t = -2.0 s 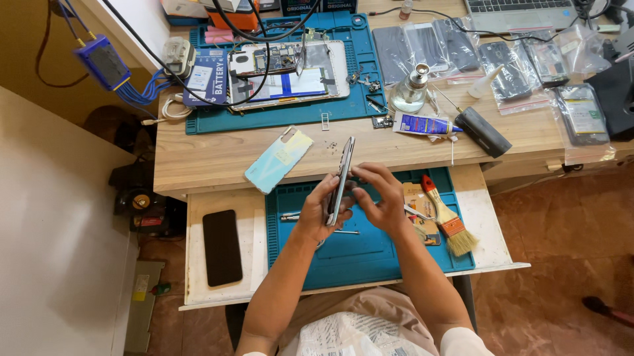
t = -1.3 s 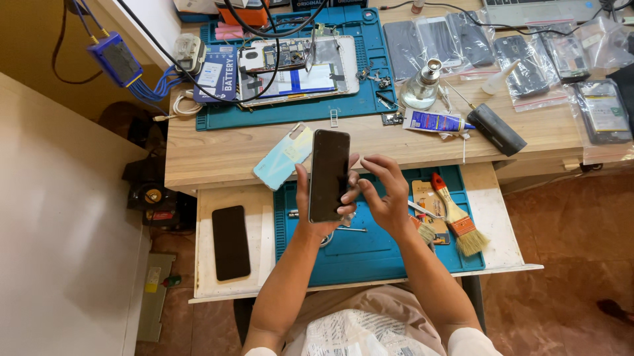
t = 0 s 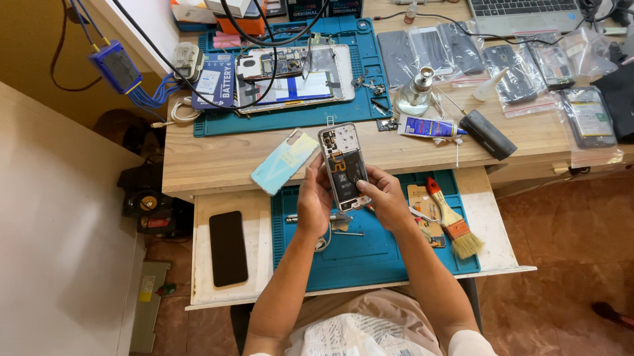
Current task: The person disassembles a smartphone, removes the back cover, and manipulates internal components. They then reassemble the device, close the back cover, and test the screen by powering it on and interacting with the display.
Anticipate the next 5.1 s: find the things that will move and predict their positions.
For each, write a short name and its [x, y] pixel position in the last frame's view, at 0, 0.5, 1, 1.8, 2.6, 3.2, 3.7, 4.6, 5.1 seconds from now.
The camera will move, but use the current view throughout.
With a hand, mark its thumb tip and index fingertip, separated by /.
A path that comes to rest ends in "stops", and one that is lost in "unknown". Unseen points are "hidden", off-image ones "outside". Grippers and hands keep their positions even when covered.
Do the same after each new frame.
smartphone with its back cover off: [345, 167] [345, 167] [333, 178] [332, 181] [337, 195] stops
left hand: [308, 176]/[325, 155] [330, 179]/[328, 157] [313, 183]/[314, 154] [304, 173]/[324, 157] [333, 185]/[323, 177] [340, 187]/[328, 182] stops
right hand: [359, 186]/[354, 170] [356, 189]/[354, 171] [349, 197]/[342, 183] [338, 209]/[336, 182] [351, 208]/[357, 194] [353, 207]/[360, 192] [354, 204]/[360, 192] [353, 202]/[358, 186] [354, 202]/[357, 185]

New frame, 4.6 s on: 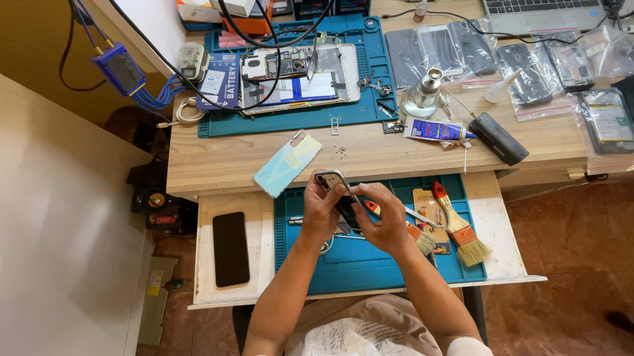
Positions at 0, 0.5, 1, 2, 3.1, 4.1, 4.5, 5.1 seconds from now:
left hand: [344, 191]/[331, 185] [347, 191]/[334, 185] [347, 190]/[332, 184] [346, 188]/[331, 187] [328, 183]/[325, 183] [332, 183]/[321, 180] [338, 185]/[327, 183] [340, 184]/[330, 183]
right hand: [355, 208]/[359, 193] [356, 208]/[359, 192] [355, 208]/[364, 189] [355, 204]/[382, 175] [373, 197]/[361, 192] [351, 209]/[349, 200] [351, 209]/[350, 203] [351, 208]/[352, 206]

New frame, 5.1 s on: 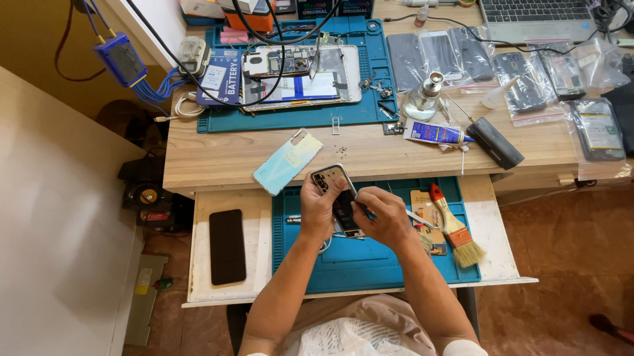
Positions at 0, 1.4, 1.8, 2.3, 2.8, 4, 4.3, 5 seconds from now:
smartphone with its back cover off: [341, 201] [340, 201] [334, 198] [335, 196] [340, 199] [327, 196] stops
left hand: [342, 183]/[332, 182] [345, 182]/[331, 181] [338, 180]/[326, 179] [336, 178]/[327, 177] [330, 179]/[326, 178] [312, 181]/[316, 171] [313, 181]/[316, 171] [319, 180]/[317, 173]
right hand: [353, 208]/[354, 206] [354, 208]/[354, 204] [352, 202]/[348, 195] [354, 198]/[348, 190] [372, 196]/[370, 181] [336, 221]/[346, 211] stops

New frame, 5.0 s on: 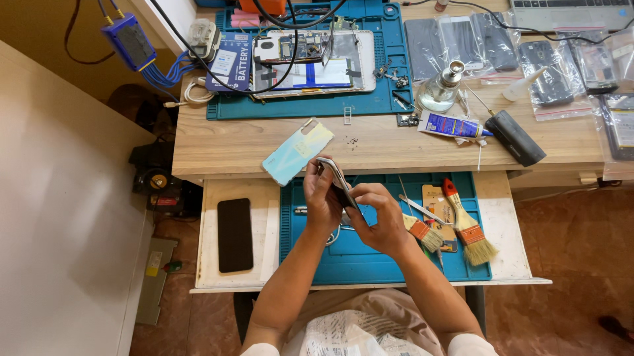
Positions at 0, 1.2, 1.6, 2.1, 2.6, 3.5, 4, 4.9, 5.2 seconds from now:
smartphone with its back cover off: [340, 188] [356, 206] [340, 179] [331, 173] [343, 177] [348, 179] [347, 178] [350, 181] [353, 184]
left hand: [330, 172]/[329, 164] [353, 183]/[383, 193] [340, 175]/[345, 158] [328, 170]/[331, 154] [342, 175]/[329, 154] [348, 177]/[330, 152] [347, 178]/[329, 154] [349, 181]/[342, 159] [355, 182]/[351, 163]
right hand: [350, 212]/[360, 206] [385, 201]/[378, 204] [402, 183]/[399, 168] [359, 211]/[368, 217] [349, 211]/[366, 193] [358, 205]/[372, 187] [359, 205]/[375, 185] [374, 189]/[370, 177] [374, 191]/[368, 191]

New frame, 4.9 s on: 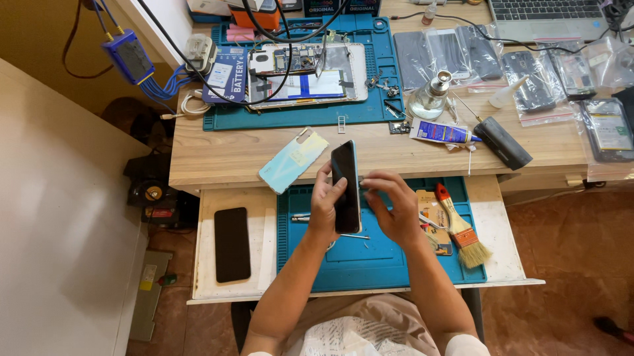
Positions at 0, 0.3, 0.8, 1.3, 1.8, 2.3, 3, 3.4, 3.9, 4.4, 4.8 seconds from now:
smartphone with its back cover off: [346, 187] [349, 190] [354, 193] [357, 195] [353, 190] [346, 187] [336, 184] [329, 182] stops
left hand: [345, 187]/[337, 166] [351, 187]/[346, 169] [356, 190]/[356, 175] [359, 191]/[358, 175] [355, 187]/[356, 173] [346, 182]/[348, 171] [334, 180]/[344, 167] [324, 184]/[345, 163] [327, 185]/[339, 161] [328, 185]/[337, 162] [326, 184]/[334, 161]
right hand: [370, 194]/[365, 182] [370, 196]/[364, 195] [368, 197]/[367, 201] [375, 202]/[373, 206] [370, 207]/[372, 211] [368, 213]/[367, 218] [369, 211]/[358, 210] [362, 214]/[371, 218] [364, 208]/[364, 212] [367, 201]/[359, 207] [367, 199]/[360, 202]

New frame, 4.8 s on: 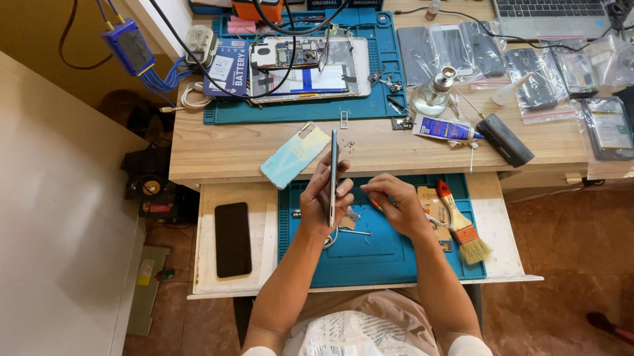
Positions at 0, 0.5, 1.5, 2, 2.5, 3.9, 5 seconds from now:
smartphone with its back cover off: [333, 180] [356, 189] [363, 230] [361, 165] [337, 182] stops
left hand: [329, 178]/[337, 155] [357, 186]/[358, 167] [371, 234]/[385, 203] [303, 172]/[333, 144] [337, 186]/[339, 161] [336, 192]/[347, 165] [298, 182]/[345, 160]
right hand: [370, 193]/[363, 197] [380, 200]/[364, 198] [383, 213]/[371, 184] [384, 186]/[381, 174] [352, 202]/[345, 191] [335, 227]/[344, 188] [329, 225]/[359, 182]

